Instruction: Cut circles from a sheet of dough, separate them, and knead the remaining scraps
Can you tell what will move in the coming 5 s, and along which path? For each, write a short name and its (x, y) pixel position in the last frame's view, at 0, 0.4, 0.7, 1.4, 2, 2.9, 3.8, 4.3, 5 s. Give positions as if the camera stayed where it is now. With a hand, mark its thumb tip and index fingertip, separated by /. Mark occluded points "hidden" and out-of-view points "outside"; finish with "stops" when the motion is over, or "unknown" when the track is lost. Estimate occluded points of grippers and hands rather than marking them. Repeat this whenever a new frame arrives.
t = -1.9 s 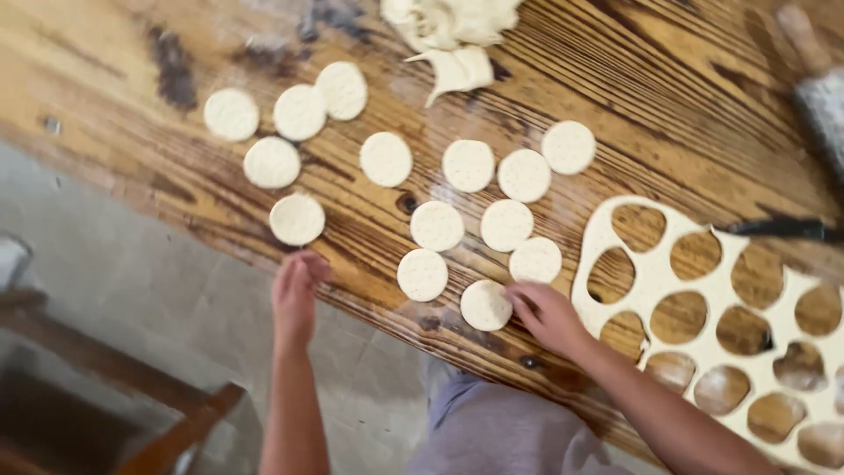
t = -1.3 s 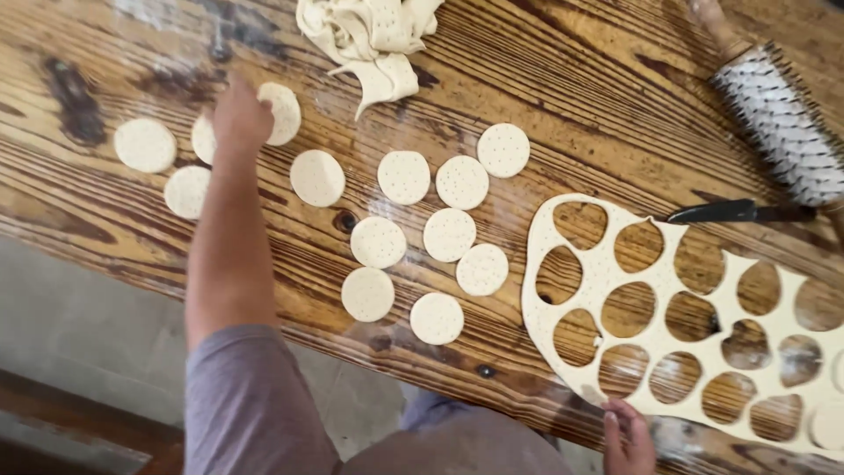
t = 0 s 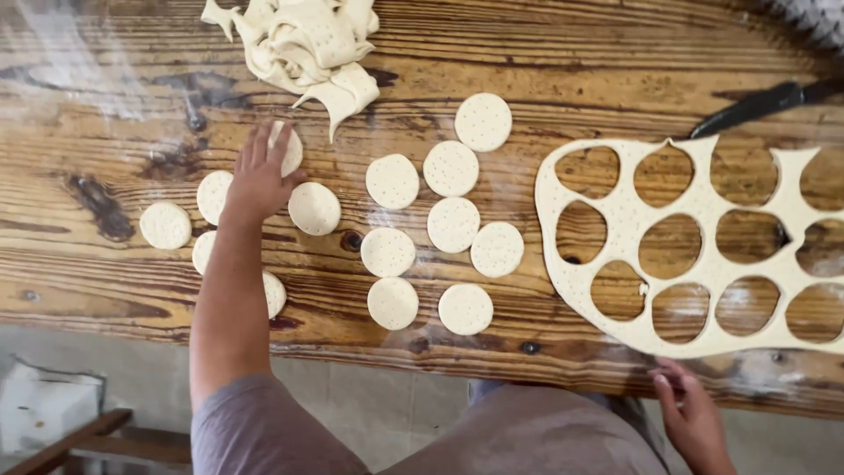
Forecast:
round dough disc: (281, 148) (315, 168) hidden hidden hidden hidden hidden hidden hidden
round dough disc: hidden hidden outside outside outside outside (360, 342) (316, 314) hidden
round dough disc: hidden hidden outside outside outside outside (727, 228) (547, 64) hidden
left hand: (307, 167)/(287, 121) (328, 229)/(308, 202) (614, 371)/(609, 346) outside outside outside (359, 377)/(350, 344) (495, 404)/(496, 391) (761, 331)/(776, 326)
right hand: (661, 380)/(657, 366) (752, 439)/(752, 426) outside outside outside outside (771, 201)/(716, 196) (585, 109)/(580, 115) outside

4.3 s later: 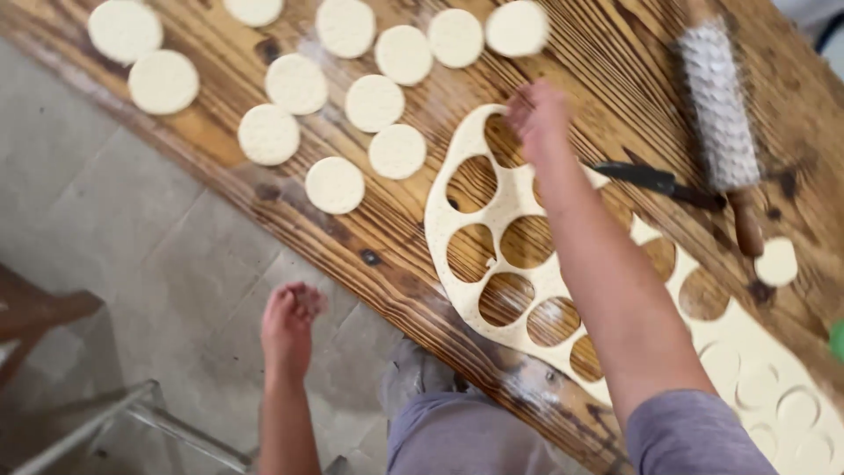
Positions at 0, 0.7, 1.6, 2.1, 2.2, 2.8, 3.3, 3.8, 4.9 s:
dough sheet with round holes: (613, 290) (613, 290) (677, 378) (652, 357) (639, 362) (536, 288) (511, 252) stops
round dough disc: (720, 365) (720, 365) (720, 365) (720, 365) (720, 365) (720, 365) (720, 365) (698, 372) (110, 115)
round dough disc: (819, 471) (819, 471) (819, 471) (819, 471) (819, 471) (819, 471) (819, 471) (774, 447) (562, 264)
left hand: (290, 295)/(299, 286) (533, 337)/(544, 339) outside/(778, 465) (752, 452)/(758, 419) outside/(820, 459) (606, 397)/(601, 346) (590, 353)/(600, 330) (687, 370)/(698, 347) (99, 119)/(79, 118)
right hand: (522, 92)/(516, 95) outside outside outside outside outside/(725, 459) outside (763, 446)/(786, 453) (580, 263)/(587, 248)

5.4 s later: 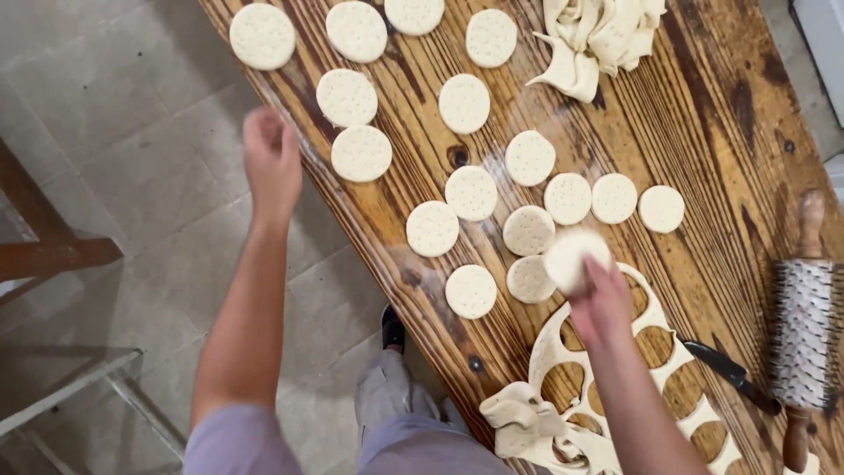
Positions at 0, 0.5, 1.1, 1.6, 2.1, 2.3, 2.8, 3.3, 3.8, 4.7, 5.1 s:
round dough disc: outside outside outside outside outside outside outside outside outside (220, 288) (227, 175)
round dough disc: outside outside outside outside outside outside outside outside outside (408, 114) (396, 94)
round dough disc: (576, 261) outside stops
round dough disc: outside outside outside outside outside outside outside outside (518, 455) (247, 218) (273, 113)
left hand: (292, 126)/(278, 113) (333, 313)/(335, 308) (458, 300)/(462, 294) outside outside outside outside outside (490, 447)/(533, 449) (196, 208)/(271, 209) (237, 95)/(295, 120)
right hand: (589, 257)/(596, 242) (463, 133)/(461, 135) outside outside outside outside outside outside outside (423, 121)/(444, 107) (279, 63)/(274, 96)

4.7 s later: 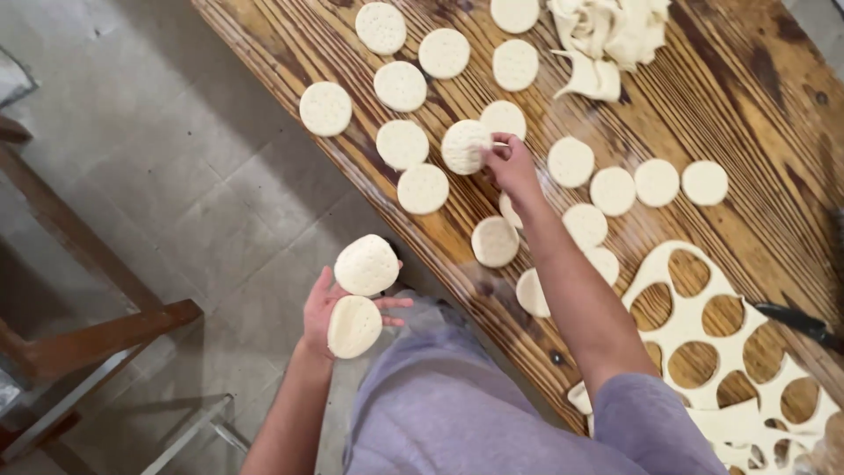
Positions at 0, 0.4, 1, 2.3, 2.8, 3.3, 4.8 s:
pile of dough scraps: (609, 37) (609, 37) (609, 37) (609, 37) outside (712, 62) (703, 373)
round dough disc: (353, 326) (335, 229) (325, 29) (307, 33) stops
round dough disc: (367, 265) (365, 169) outside outside stops
small dough scrap: hidden hidden hidden outside outside outside (609, 38)
left hand: (328, 265)/(382, 254) (335, 166)/(383, 176) outside (577, 161)/(590, 92) (598, 46)/outside (705, 59)/(737, 17) (585, 43)/(595, 33)
right hand: (482, 151)/(497, 134) (371, 136)/(365, 161) outside (417, 468)/outside unknown

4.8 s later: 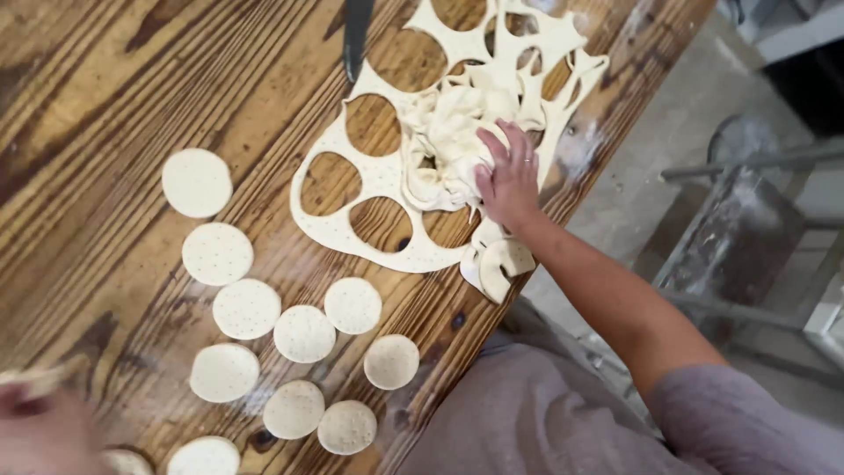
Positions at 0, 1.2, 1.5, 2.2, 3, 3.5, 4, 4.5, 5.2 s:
dough sheet with round holes: (422, 165) (460, 105) (462, 112) (542, 19) (597, 2) (593, 22) outside outside outside
pile of dough scraps: (462, 139) (482, 143) (506, 111) (569, 5) outside hidden hidden hidden hidden
left hand: (55, 392)/(33, 386) (443, 188)/(396, 222) (472, 146)/(452, 122) (491, 21)/(445, 27) outside outside (631, 60)/(579, 30) outside outside
right hand: (480, 166)/(481, 132) (538, 17)/outside (498, 35)/(471, 26) outside outside (601, 8)/outside outside outside outside

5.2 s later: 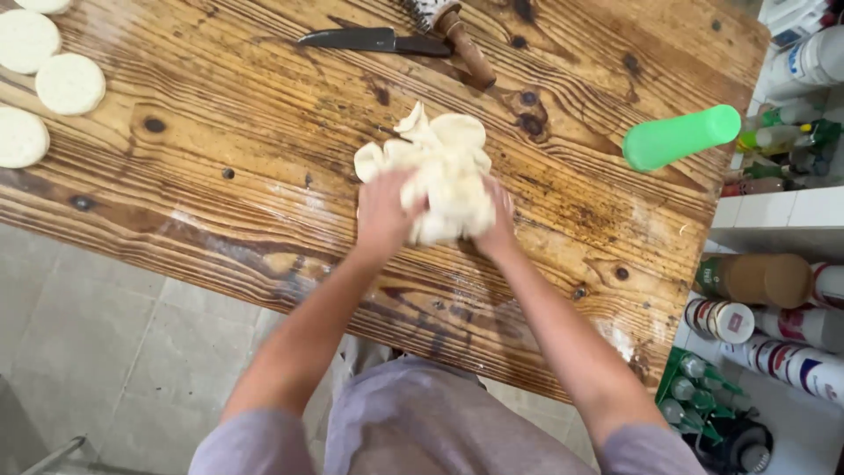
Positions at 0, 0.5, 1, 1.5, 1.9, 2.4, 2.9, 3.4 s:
dough sheet with round holes: (433, 178) (445, 199) (447, 162) (459, 193) (475, 288) (460, 237) (460, 217) (452, 222)
left hand: (428, 201)/(416, 174) (411, 148)/(417, 130) (432, 142)/(416, 127) (447, 199)/(445, 171) (513, 280)/(495, 243) (470, 201)/(460, 186) (379, 202)/(366, 177) (468, 209)/(436, 181)
right hand: (463, 211)/(474, 177) (420, 229)/(445, 188) (434, 119)/(442, 109) (485, 183)/(482, 178) (518, 271)/(499, 243) (483, 203)/(470, 192) (537, 146)/(532, 120) (461, 173)/(466, 148)

